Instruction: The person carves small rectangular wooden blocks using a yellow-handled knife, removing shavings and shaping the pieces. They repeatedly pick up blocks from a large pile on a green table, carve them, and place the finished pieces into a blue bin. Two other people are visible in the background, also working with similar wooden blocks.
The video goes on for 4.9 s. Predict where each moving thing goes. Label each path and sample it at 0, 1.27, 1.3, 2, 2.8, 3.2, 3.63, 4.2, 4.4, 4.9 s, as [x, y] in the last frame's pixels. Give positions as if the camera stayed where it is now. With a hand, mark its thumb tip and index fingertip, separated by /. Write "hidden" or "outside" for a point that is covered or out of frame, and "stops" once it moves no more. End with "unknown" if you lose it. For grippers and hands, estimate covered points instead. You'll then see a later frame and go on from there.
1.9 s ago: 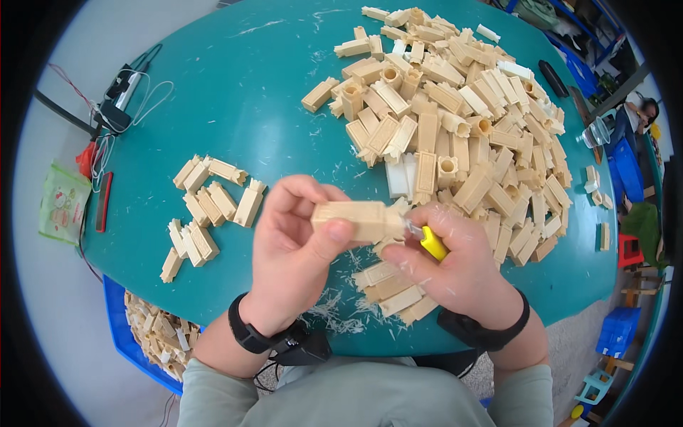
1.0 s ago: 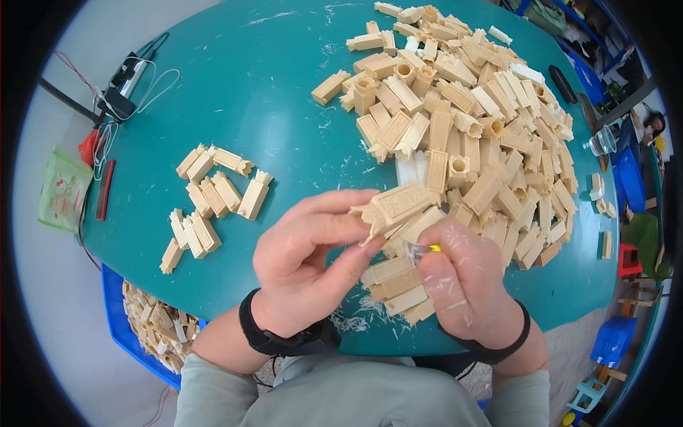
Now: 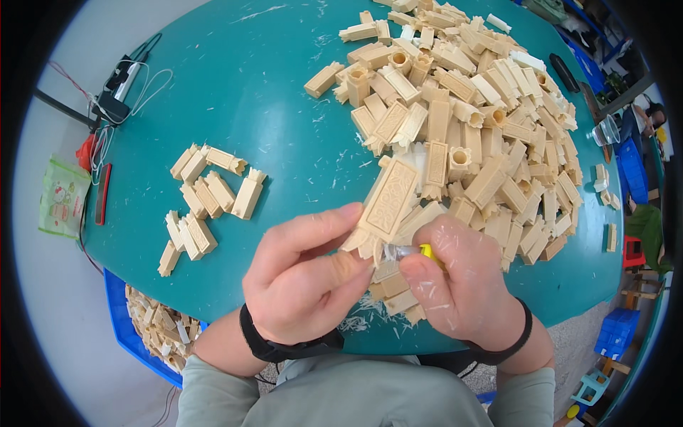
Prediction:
small batch of beige blocks: [207, 202] [196, 205] [192, 210] hidden hidden hidden hidden hidden hidden hidden
handful of beige blocks: hidden hidden hidden hidden hidden [372, 111] [395, 114] [386, 213] [374, 187] [374, 181]
left hand: [369, 257]/[358, 258] [241, 207]/[223, 168] [236, 210]/[219, 172] [121, 276]/[113, 257] [123, 270]/[119, 253] [331, 104]/[321, 78] [393, 124]/[398, 90] [369, 280]/[406, 268] [351, 249]/[382, 233] [381, 275]/[395, 255]
right hand: [390, 267]/[420, 255] [433, 201]/[430, 215] [433, 200]/[430, 215] [467, 171]/[455, 201] [453, 191]/[440, 210] [453, 192]/[442, 205] [485, 174]/[462, 191] [486, 172]/[460, 190] [473, 169]/[452, 186] [428, 180]/[409, 171]

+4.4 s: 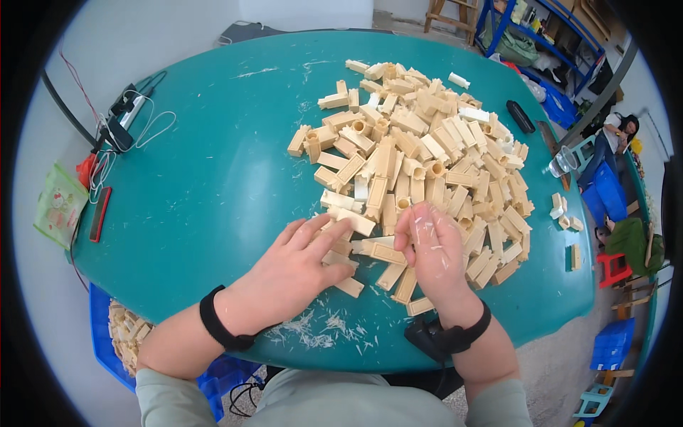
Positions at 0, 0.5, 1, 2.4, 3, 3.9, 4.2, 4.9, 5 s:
yellow-handled knife: hidden hidden [399, 258] [373, 278] [374, 281] [380, 264] [379, 277] [380, 280] [384, 272]
beige carved block: hidden hidden [347, 267] [322, 268] [322, 273] [322, 269] [329, 269] [330, 275] [331, 280]
left hand: [324, 279]/[348, 266] [348, 298]/[359, 282] [348, 284]/[344, 255] [340, 283]/[318, 246] [341, 289]/[319, 254] [344, 293]/[335, 239] [343, 290]/[333, 250] [339, 298]/[330, 261] [339, 304]/[334, 266]
right hand: [412, 212]/[399, 226] [378, 222]/[367, 217] [369, 273]/[379, 258] [355, 288]/[370, 281] [352, 292]/[374, 282] [364, 275]/[377, 273] [359, 292]/[374, 282] [356, 292]/[378, 277] [360, 287]/[383, 275]

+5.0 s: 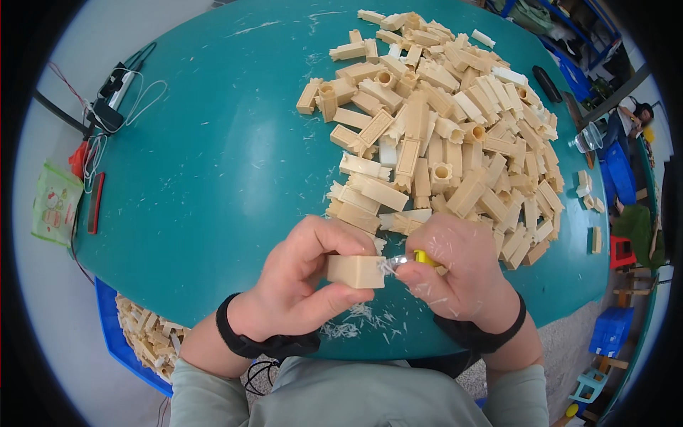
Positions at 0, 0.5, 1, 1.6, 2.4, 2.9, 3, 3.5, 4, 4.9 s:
yellow-handled knife: [418, 257] [409, 246] [411, 252] [433, 246] [436, 252] [406, 263] [403, 266] [401, 268] [410, 259] [422, 219]
beige carved block: [355, 271] [353, 250] [361, 252] [345, 240] [377, 265] [379, 219] [377, 217] [374, 214] [373, 218] [291, 219]
left hand: [365, 301]/[360, 253] [366, 278]/[354, 230] [356, 261]/[355, 249] [357, 262]/[342, 224] [370, 282]/[374, 221] [355, 261]/[351, 248] [357, 260]/[350, 248] [347, 260]/[343, 254] [351, 256]/[340, 252] [279, 209]/[270, 201]
right hand: [389, 276]/[416, 259] [404, 260]/[412, 257] [389, 267]/[407, 258] [392, 262]/[406, 239] [396, 262]/[409, 248] [380, 280]/[399, 268] [377, 282]/[397, 269] [371, 285]/[398, 270] [382, 272]/[408, 263] [403, 214]/[412, 227]

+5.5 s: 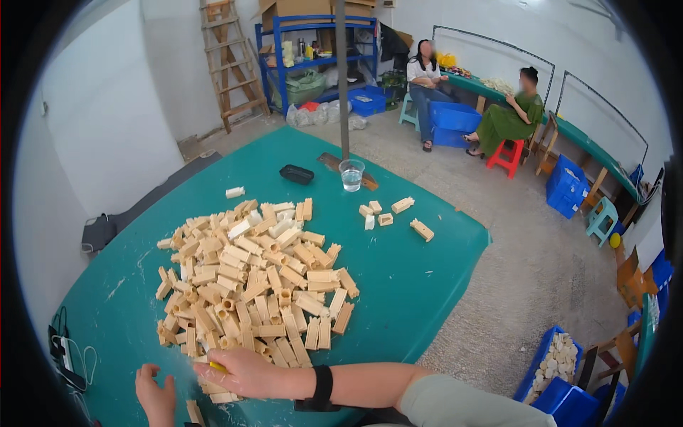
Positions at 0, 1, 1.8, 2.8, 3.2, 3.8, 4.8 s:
yellow-handled knife: [217, 366] hidden [224, 393] [233, 390] [227, 396] [231, 402] [226, 382]
beige carved block: hidden [181, 416] [203, 395] [214, 398] [195, 382] [202, 383] [200, 388]
left hand: [167, 381]/[155, 368] [174, 407]/[172, 399] [206, 400]/[185, 386] [210, 408]/[197, 396] [207, 410]/[195, 401] [215, 414]/[205, 408] [206, 412]/[199, 408]
right hand: [200, 369]/[222, 372] [208, 366]/[224, 372] [218, 413]/[223, 392] [228, 407]/[226, 395] [224, 411]/[222, 388] [226, 417]/[232, 403] [218, 398]/[227, 386]

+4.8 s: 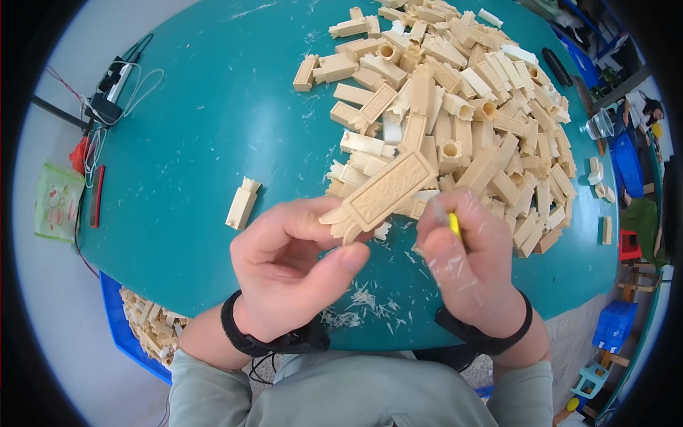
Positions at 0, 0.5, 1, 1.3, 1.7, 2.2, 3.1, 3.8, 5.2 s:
yellow-handled knife: [451, 222] [445, 208] [394, 240] [400, 242] [409, 239] [445, 247] [420, 259] [424, 250] [420, 243]
beige carved block: [381, 195] [366, 190] [359, 222] [355, 233] [352, 243] [359, 241] [344, 249] [361, 260] [359, 245]
left hand: [351, 252]/[336, 233] [339, 227]/[328, 181] [357, 245]/[357, 195] [358, 253]/[352, 212] [367, 259]/[344, 208] [371, 263]/[356, 216] [367, 269]/[331, 230] [375, 276]/[352, 240] [371, 273]/[360, 219]
right hand: [413, 242]/[429, 223] [424, 214]/[428, 190] [381, 258]/[393, 221] [380, 268]/[392, 228] [388, 265]/[388, 231] [420, 265]/[427, 240] [384, 278]/[414, 257] [391, 266]/[425, 253] [390, 264]/[418, 245]

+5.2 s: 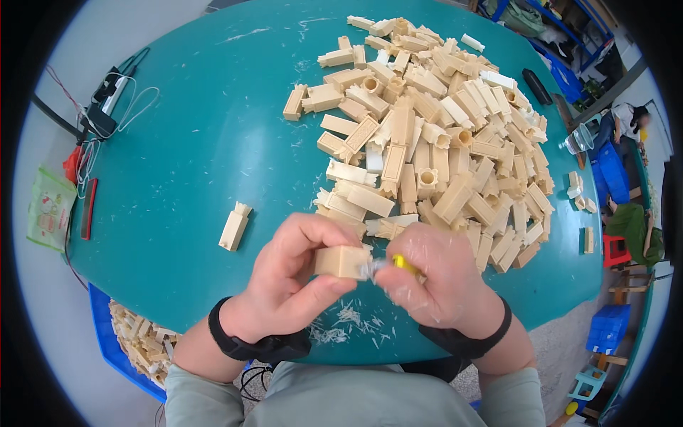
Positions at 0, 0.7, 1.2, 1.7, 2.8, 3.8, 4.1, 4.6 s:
yellow-handled knife: [398, 262] [406, 236] [406, 241] [402, 258] [434, 251] [443, 235] [443, 232] [432, 250]
beige carved block: [343, 263] [347, 256] [338, 254] [353, 258] [360, 248] [255, 220] stops
cream carved block: [353, 245] [353, 245] [353, 245] [353, 245] [353, 245] [353, 245] [356, 250] [368, 270]
left hand: [353, 287]/[344, 240] [345, 278]/[347, 222] [356, 286]/[341, 239] [347, 265]/[347, 248] [366, 271]/[360, 215] [331, 264]/[345, 242] [344, 266]/[352, 237] [359, 283]/[362, 220]
right hand: [371, 280]/[396, 263] [394, 238]/[400, 243] [388, 255]/[395, 253] [379, 274]/[397, 265] [389, 262]/[395, 246] [399, 235]/[411, 233] [401, 234]/[410, 231] [388, 262]/[397, 246]

